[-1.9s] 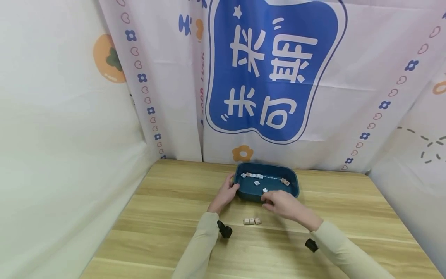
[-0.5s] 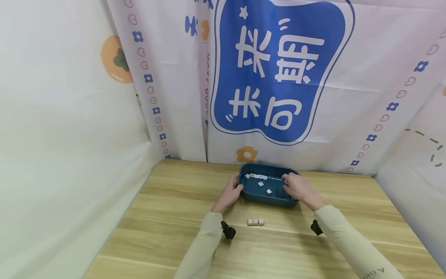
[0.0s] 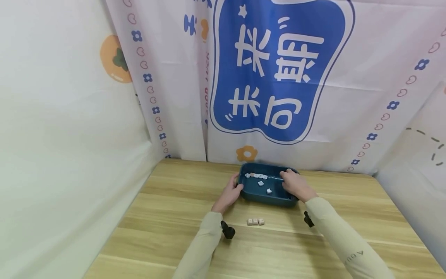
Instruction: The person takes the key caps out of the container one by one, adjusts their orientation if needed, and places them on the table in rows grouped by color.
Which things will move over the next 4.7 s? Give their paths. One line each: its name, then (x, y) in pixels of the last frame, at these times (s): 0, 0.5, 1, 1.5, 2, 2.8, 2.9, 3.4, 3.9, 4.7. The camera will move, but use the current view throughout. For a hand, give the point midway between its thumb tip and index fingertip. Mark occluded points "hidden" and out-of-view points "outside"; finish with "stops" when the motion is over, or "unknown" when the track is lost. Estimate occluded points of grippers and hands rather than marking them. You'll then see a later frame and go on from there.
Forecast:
pale pink keycap: hidden hidden hidden hidden (280, 174) (277, 173) (276, 175) (276, 179) (275, 186) (271, 205)
right hand: (276, 179) (276, 179) (276, 181) (277, 178) (274, 173) (271, 174) (270, 175) (271, 181) (269, 189) (265, 207)

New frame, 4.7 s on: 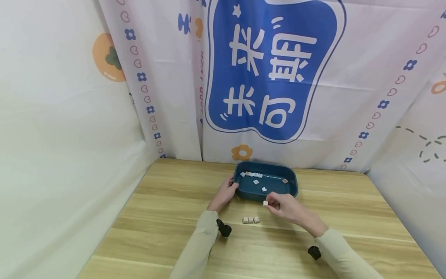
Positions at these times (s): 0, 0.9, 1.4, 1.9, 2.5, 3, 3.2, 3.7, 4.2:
pale pink keycap: (266, 203) (263, 215) (261, 219) stops
right hand: (260, 205) (257, 217) (255, 219) (256, 217) (260, 204) (262, 193) (263, 190) (267, 183) (272, 177)

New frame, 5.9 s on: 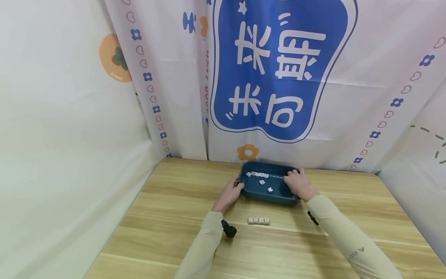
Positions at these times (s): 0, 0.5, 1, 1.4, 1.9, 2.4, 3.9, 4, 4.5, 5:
pale pink keycap: hidden hidden hidden (283, 175) (282, 178) (283, 182) (272, 216) (272, 217) (271, 220) (272, 221)
right hand: (282, 182) (282, 183) (281, 182) (278, 179) (275, 179) (275, 184) (265, 217) stops

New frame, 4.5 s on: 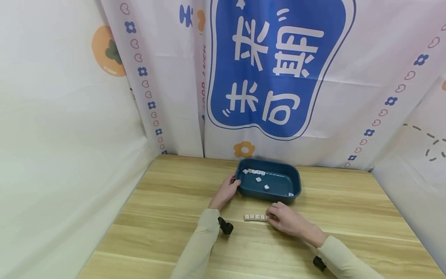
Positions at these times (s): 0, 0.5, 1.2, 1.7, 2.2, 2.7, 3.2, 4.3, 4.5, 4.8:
right hand: (261, 218) (261, 217) (262, 204) (260, 181) (255, 170) (247, 168) (245, 168) (243, 172) stops

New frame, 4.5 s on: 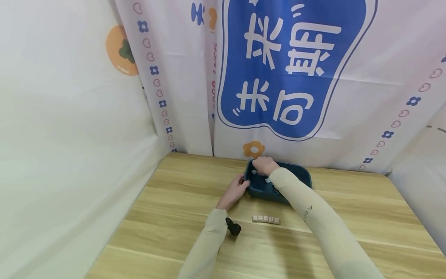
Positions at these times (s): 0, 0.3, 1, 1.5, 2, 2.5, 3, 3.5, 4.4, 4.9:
pale pink keycap: hidden hidden (257, 159) (259, 161) (265, 168) (271, 175) (277, 185) (281, 199) (283, 217) (282, 219)
right hand: (252, 171) (252, 171) (252, 164) (253, 165) (257, 170) (263, 177) (270, 188) (274, 203) (276, 218) (275, 220)

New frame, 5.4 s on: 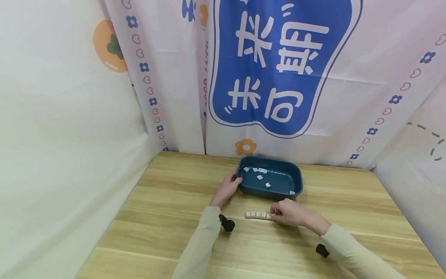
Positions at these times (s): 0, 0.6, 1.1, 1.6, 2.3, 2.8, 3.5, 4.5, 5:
right hand: (266, 217) (267, 206) (269, 189) (270, 186) (272, 192) (278, 190) (275, 187) (273, 178) (269, 185)

